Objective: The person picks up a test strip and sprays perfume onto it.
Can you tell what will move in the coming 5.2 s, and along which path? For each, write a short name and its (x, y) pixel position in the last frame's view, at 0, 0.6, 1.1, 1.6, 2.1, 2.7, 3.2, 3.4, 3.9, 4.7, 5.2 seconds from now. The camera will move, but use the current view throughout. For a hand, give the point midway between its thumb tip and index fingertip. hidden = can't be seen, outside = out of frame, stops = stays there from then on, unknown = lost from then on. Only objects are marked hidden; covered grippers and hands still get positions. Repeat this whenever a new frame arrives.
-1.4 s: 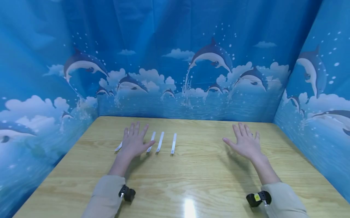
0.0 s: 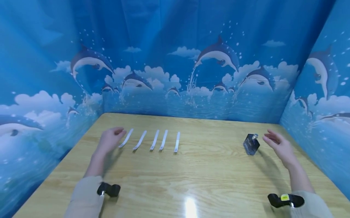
white paper test strip: (127, 139) (127, 139) (127, 139) (127, 139) (126, 137) (126, 138) (127, 139) (127, 139) (125, 138) (121, 130) (122, 129)
left hand: (123, 129) (118, 133) (116, 139) (118, 143) (119, 144) (120, 145) (122, 146) (122, 146) (119, 146) (115, 142) (119, 140)
right hand: (267, 134) (263, 137) (258, 138) (253, 137) (253, 137) (253, 141) (253, 140) (253, 140) (253, 141) (258, 141) (258, 138)

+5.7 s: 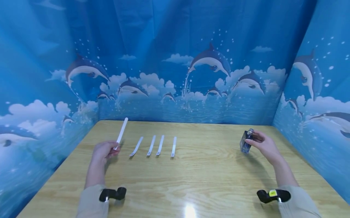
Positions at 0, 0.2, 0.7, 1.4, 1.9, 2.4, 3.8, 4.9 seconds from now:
white paper test strip: (121, 133) (123, 133) (134, 134) (151, 132) (164, 135) (172, 137) (186, 140) (189, 141)
dark glass perfume bottle: (246, 142) (246, 139) (246, 139) (243, 139) (242, 139) (238, 139) (223, 143) (218, 147)
left hand: (117, 144) (119, 143) (128, 143) (145, 141) (157, 144) (164, 145) (177, 147) (180, 149)
right hand: (250, 134) (249, 132) (249, 131) (245, 131) (243, 131) (237, 130) (220, 133) (212, 139)

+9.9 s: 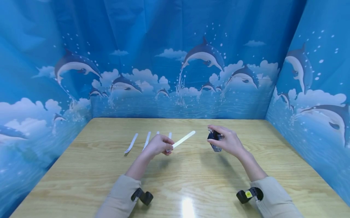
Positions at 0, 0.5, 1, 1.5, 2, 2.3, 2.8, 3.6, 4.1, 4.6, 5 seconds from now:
white paper test strip: (183, 140) (180, 141) (172, 137) (154, 132) (140, 131) (131, 132) (122, 135) (119, 140) (120, 142) (120, 143) (122, 140)
left hand: (173, 147) (170, 147) (163, 144) (150, 141) (136, 140) (127, 142) (119, 146) (116, 149) (115, 150) (115, 151) (113, 152)

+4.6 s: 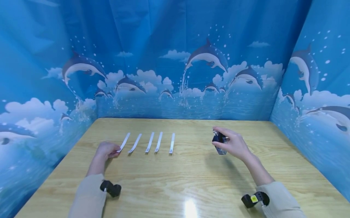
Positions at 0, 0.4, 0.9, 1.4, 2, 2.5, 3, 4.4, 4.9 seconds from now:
white paper test strip: (136, 144) (136, 144) (136, 144) (136, 144) (136, 144) (136, 144) (137, 143) (146, 135) (150, 132)
left hand: (119, 150) (118, 152) (117, 146) (125, 145) (127, 148) (131, 151) (131, 152) (139, 145) (145, 143)

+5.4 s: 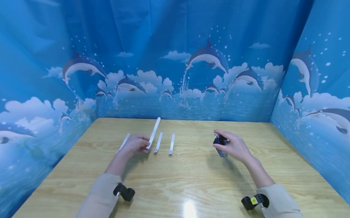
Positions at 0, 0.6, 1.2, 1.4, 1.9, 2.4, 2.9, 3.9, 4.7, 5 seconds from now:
white paper test strip: (154, 133) (162, 136) (171, 138) (175, 140) (182, 142) (189, 144) (191, 145) (191, 145) (188, 144) (188, 144)
left hand: (149, 143) (157, 147) (163, 148) (166, 149) (171, 151) (178, 151) (180, 151) (180, 150) (178, 150) (177, 150)

